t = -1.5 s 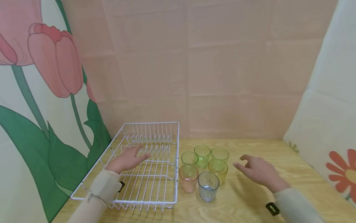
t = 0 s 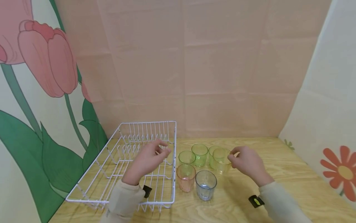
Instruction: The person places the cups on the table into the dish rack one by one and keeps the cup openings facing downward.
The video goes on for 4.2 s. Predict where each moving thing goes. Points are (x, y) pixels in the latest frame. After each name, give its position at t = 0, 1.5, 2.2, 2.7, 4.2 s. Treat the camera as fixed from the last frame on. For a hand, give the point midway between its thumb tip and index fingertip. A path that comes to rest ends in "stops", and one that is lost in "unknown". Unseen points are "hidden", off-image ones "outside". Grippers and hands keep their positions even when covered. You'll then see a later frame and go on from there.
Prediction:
yellow translucent cup: (221, 161) (190, 156) (194, 159) (192, 161) (189, 153)
left hand: (179, 148) (193, 151) (199, 154) (197, 148) (194, 149)
right hand: (239, 156) (208, 151) (210, 147) (208, 149) (203, 153)

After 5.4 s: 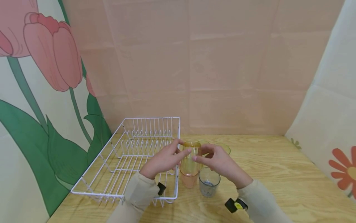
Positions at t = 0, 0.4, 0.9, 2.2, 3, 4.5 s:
yellow translucent cup: (191, 156) (190, 157) (191, 158) (134, 148) (126, 151) hidden
left hand: (198, 146) (198, 147) (200, 150) (140, 146) (132, 149) (162, 144)
right hand: (203, 154) (203, 155) (201, 158) (211, 160) (212, 164) (224, 174)

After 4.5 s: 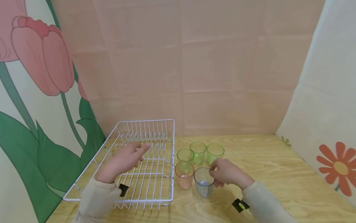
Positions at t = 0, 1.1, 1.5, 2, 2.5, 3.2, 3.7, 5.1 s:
blue-gray translucent cup: (204, 182) (193, 161) (191, 160) (189, 160) (190, 159) (191, 164) (188, 163) (186, 161)
left hand: (157, 146) (189, 150) (190, 151) (193, 154) (193, 154) (196, 155) (191, 153) (193, 160)
right hand: (219, 174) (210, 156) (209, 156) (207, 156) (207, 151) (207, 154) (205, 156) (202, 158)

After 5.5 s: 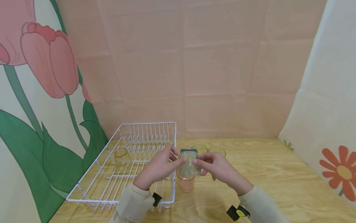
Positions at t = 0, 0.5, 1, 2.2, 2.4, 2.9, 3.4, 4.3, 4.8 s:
blue-gray translucent cup: (187, 163) (187, 164) (186, 164) (188, 164) (188, 166) (187, 167) (170, 160) (141, 154) (139, 155)
left hand: (192, 158) (193, 155) (195, 157) (197, 159) (197, 159) (197, 163) (180, 154) (150, 151) (147, 152)
right hand: (203, 160) (202, 161) (201, 163) (199, 167) (198, 169) (197, 171) (198, 169) (199, 166) (200, 166)

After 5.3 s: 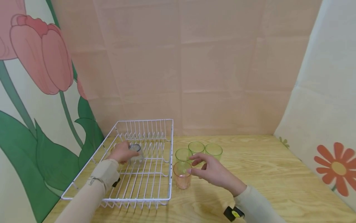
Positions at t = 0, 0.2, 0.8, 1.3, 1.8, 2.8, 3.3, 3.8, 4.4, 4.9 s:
pink translucent cup: (182, 175) (182, 175) (182, 175) (182, 175) (182, 175) (182, 175) (182, 175) (186, 176) (193, 170) (191, 167)
left hand: (144, 152) (144, 154) (143, 152) (128, 150) (129, 154) (151, 148) (160, 149) (169, 153) (179, 156) (186, 156)
right hand: (198, 165) (197, 165) (200, 169) (202, 170) (201, 171) (198, 168) (198, 169) (201, 170) (205, 164) (203, 160)

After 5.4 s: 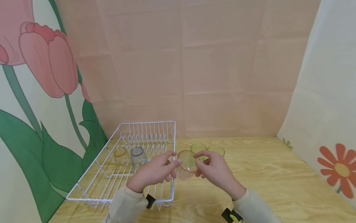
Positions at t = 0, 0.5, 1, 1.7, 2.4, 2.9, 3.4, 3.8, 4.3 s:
left hand: (189, 157) (191, 159) (192, 158) (195, 161) (193, 155) stops

